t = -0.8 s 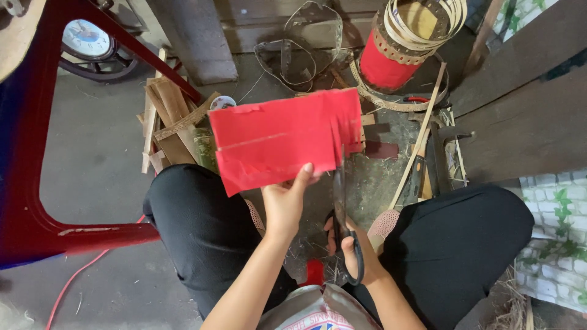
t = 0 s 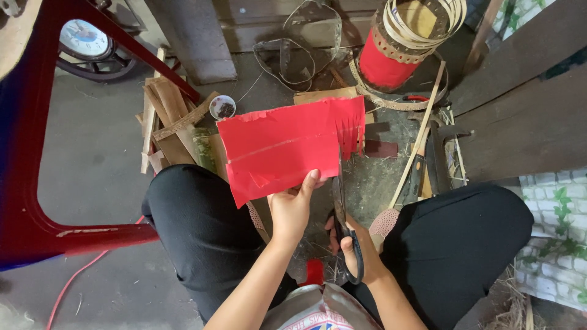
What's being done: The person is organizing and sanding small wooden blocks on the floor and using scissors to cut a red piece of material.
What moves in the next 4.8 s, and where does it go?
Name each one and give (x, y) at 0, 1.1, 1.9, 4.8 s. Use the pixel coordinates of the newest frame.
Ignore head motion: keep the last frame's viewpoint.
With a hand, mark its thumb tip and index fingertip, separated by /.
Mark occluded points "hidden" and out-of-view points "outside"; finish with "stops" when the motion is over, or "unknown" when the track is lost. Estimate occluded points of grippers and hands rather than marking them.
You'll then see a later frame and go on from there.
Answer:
red sheet of material: (290, 148) (317, 163) (329, 173) hidden
black scissors: (344, 225) (356, 223) (365, 219) (450, 276)
left hand: (315, 174)/(320, 178) (332, 189)/(337, 197) (341, 202)/(344, 207) unknown
right hand: (347, 239)/(325, 231) (355, 237)/(340, 229) (364, 232)/(346, 232) (440, 288)/(438, 291)

